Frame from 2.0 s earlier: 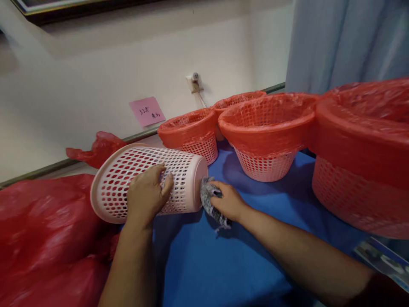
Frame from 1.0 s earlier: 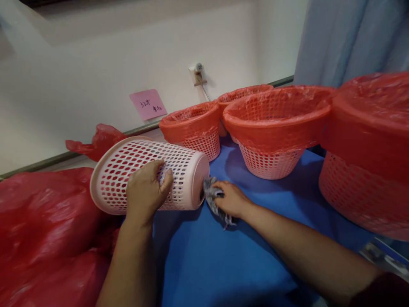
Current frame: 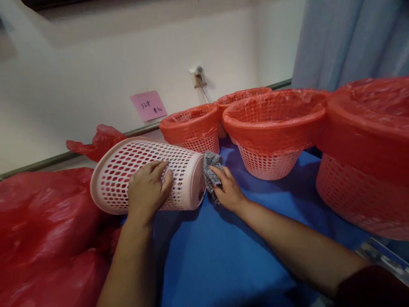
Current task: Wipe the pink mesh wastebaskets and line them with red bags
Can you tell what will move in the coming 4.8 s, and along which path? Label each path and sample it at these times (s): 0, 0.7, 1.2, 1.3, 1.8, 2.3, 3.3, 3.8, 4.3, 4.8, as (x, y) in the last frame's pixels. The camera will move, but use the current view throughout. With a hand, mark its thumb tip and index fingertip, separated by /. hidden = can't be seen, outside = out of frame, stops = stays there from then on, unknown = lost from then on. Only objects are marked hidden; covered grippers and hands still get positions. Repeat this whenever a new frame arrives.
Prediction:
gray cleaning cloth: (212, 172) (214, 187) (214, 184) (213, 176) (207, 184) (209, 185) (206, 196) (204, 190) (205, 164) (213, 184)
right hand: (215, 187)/(206, 168) (213, 189)/(205, 179) (216, 189)/(208, 178) (216, 187)/(206, 172) (211, 194)/(200, 180) (212, 195)/(201, 183) (213, 209)/(202, 204) (213, 205)/(197, 203) (212, 183)/(199, 167) (217, 192)/(209, 189)

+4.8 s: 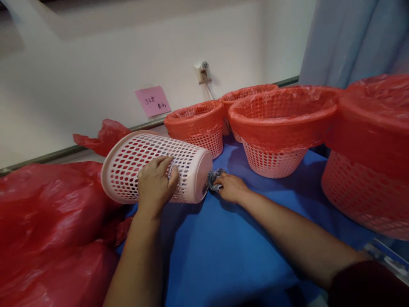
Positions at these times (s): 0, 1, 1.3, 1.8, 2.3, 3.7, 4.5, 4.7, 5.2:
gray cleaning cloth: (215, 180) (209, 182) (212, 185) (219, 175) (209, 187) (217, 172) (216, 177) (210, 188) (212, 193)
right hand: (220, 189)/(212, 185) (214, 199)/(204, 192) (215, 195)/(206, 189) (220, 178)/(215, 167) (215, 198)/(205, 192) (219, 183)/(211, 171) (218, 186)/(209, 175) (211, 200)/(202, 190) (214, 200)/(206, 193)

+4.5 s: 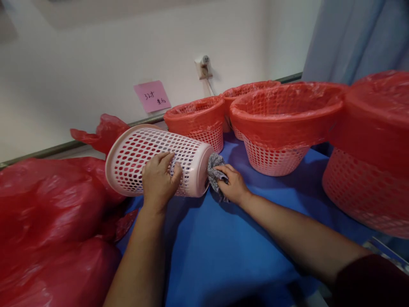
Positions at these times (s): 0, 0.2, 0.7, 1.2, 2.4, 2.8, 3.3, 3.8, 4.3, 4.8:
gray cleaning cloth: (217, 174) (210, 185) (213, 190) (218, 173) (217, 182) (210, 185) (209, 159) (209, 183) (222, 160) (226, 188)
left hand: (177, 163)/(176, 155) (176, 163)/(176, 155) (176, 164)/(175, 155) (176, 164)/(175, 155) (178, 163)/(177, 154) (177, 164)/(176, 155) (177, 164)/(177, 155) (177, 165)/(177, 155) (179, 166)/(178, 157) (184, 180)/(179, 167)
right hand: (218, 183)/(209, 172) (212, 197)/(203, 187) (214, 197)/(206, 190) (219, 178)/(213, 165) (217, 184)/(210, 172) (215, 197)/(205, 186) (217, 179)/(203, 161) (218, 194)/(207, 191) (221, 168)/(217, 154) (225, 190)/(224, 189)

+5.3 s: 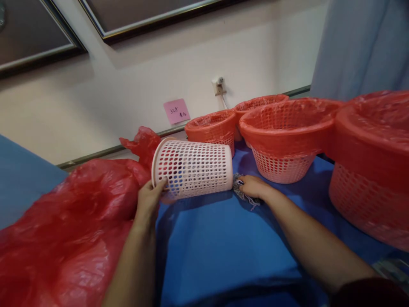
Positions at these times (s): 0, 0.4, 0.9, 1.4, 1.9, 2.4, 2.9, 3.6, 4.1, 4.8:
pink mesh wastebasket: (192, 169) (172, 185) (194, 183) (192, 184) (200, 170) (191, 176) (193, 170) (194, 174) stops
gray cleaning cloth: (241, 188) (241, 186) (247, 185) (231, 194) (220, 195) (224, 188) (217, 198) (220, 192) (217, 200) (218, 199)
left hand: (172, 181)/(169, 182) (193, 216)/(197, 201) (228, 215)/(215, 208) (223, 206)/(216, 206) (188, 196)/(184, 196) (189, 199)/(185, 201) (208, 205)/(209, 209) (189, 200)/(188, 213) unknown
right hand: (239, 187)/(237, 188) (241, 187)/(239, 186) (248, 185)/(243, 184) (233, 197)/(228, 190) (227, 209)/(217, 197) (235, 200)/(221, 193) (227, 209)/(213, 201) (229, 207)/(216, 197) (225, 212)/(214, 200) (228, 212)/(214, 201)

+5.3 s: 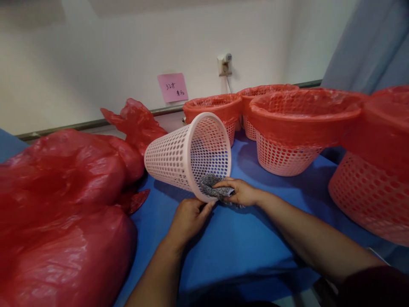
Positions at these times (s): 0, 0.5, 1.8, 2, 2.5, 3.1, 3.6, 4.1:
pink mesh wastebasket: (190, 156) (192, 157) (188, 159) (189, 161) (189, 156) (183, 161) (183, 157) (186, 156)
gray cleaning cloth: (215, 188) hidden (210, 195) (207, 197) (215, 187) (205, 197) (210, 195) (218, 182)
left hand: (214, 203)/(215, 206) (190, 190)/(189, 200) (190, 191)/(189, 205) (181, 191)/(181, 205) (212, 203)/(213, 203) (182, 192)/(184, 201) (197, 197)/(191, 193) (206, 198)/(204, 198)

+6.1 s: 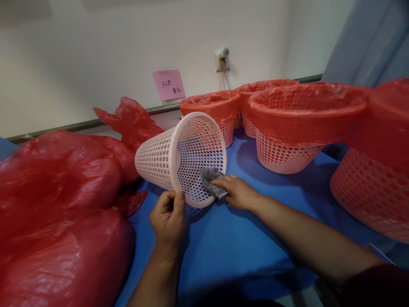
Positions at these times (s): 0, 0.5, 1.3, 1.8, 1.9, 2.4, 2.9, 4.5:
gray cleaning cloth: (212, 186) (215, 181) (211, 182) (211, 182) (211, 182) (209, 185) (199, 205) (205, 187)
left hand: (182, 192)/(182, 202) (186, 192)/(187, 201) (182, 191)/(181, 205) (186, 190)/(185, 204) (198, 194)/(195, 202) (195, 193)/(194, 204) (175, 187)/(177, 202) (206, 203)/(206, 208)

